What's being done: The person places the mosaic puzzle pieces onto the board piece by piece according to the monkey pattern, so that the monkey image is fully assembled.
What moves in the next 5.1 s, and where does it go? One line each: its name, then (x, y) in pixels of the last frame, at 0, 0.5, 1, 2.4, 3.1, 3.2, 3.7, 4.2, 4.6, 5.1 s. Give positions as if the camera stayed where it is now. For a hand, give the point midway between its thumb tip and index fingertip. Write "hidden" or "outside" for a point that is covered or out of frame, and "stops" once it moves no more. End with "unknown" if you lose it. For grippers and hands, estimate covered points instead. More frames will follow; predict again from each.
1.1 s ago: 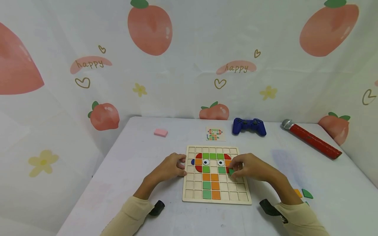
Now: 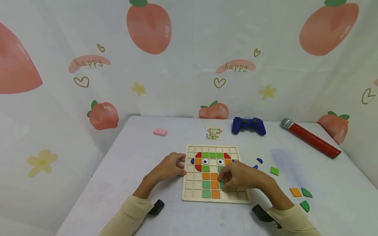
light green square tile: (275, 171) (275, 171) hidden (275, 170) (251, 172) (247, 172) (228, 175) (213, 178) (203, 182) (199, 183)
right hand: (219, 189) (222, 186) (248, 173) (276, 172) (250, 175) (245, 174) (226, 178) (211, 181) (201, 185) (196, 186)

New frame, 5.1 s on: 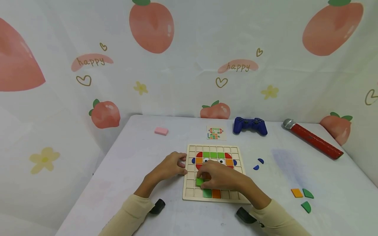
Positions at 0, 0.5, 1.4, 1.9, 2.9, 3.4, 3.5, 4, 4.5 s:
green quarter-circle tile: (308, 193) (308, 193) (308, 193) (308, 193) (307, 193) (305, 191) (305, 190) (304, 189) (286, 181)
right hand: (197, 186) (195, 187) (239, 178) (271, 180) (305, 195) (306, 194) (305, 194) (304, 192) (286, 183)

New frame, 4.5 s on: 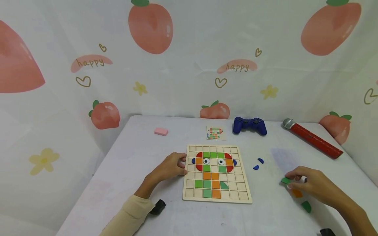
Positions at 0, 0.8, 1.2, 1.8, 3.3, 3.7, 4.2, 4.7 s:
green quarter-circle tile: (286, 181) (238, 172) (223, 172) (207, 173) (199, 176) stops
right hand: (286, 183) (237, 174) (222, 174) (205, 176) (199, 179) (220, 177) (253, 180) (277, 186)

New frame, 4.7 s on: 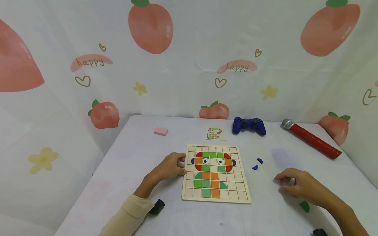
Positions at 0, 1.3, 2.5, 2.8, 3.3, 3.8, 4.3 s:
orange square tile: hidden (301, 191) (260, 177) (244, 175) (222, 177) (205, 184) (198, 190)
right hand: (276, 186) (299, 191) (259, 180) (243, 178) (219, 180) (201, 187) (194, 194)

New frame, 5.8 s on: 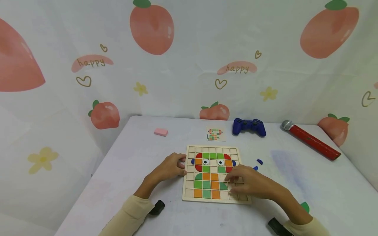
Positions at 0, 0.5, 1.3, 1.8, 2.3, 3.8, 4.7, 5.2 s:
green quarter-circle tile: (305, 206) (305, 206) (305, 206) (305, 207) (300, 203) (251, 187) (208, 187) (194, 190)
right hand: (225, 190) (260, 189) (288, 196) (299, 203) (298, 204) (249, 190) (204, 191) (190, 195)

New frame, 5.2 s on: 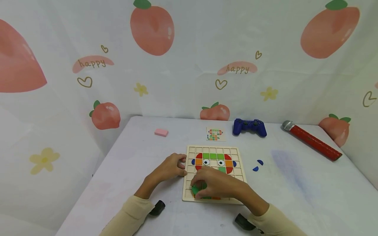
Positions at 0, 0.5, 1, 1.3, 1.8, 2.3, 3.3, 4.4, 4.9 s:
blue semicircle tile: (260, 163) (260, 163) (260, 163) (260, 163) (260, 163) (261, 162) (261, 162) (259, 159) (242, 159)
right hand: (191, 196) (185, 198) (185, 198) (186, 197) (200, 181) (226, 163) (258, 163) (256, 162) (238, 161)

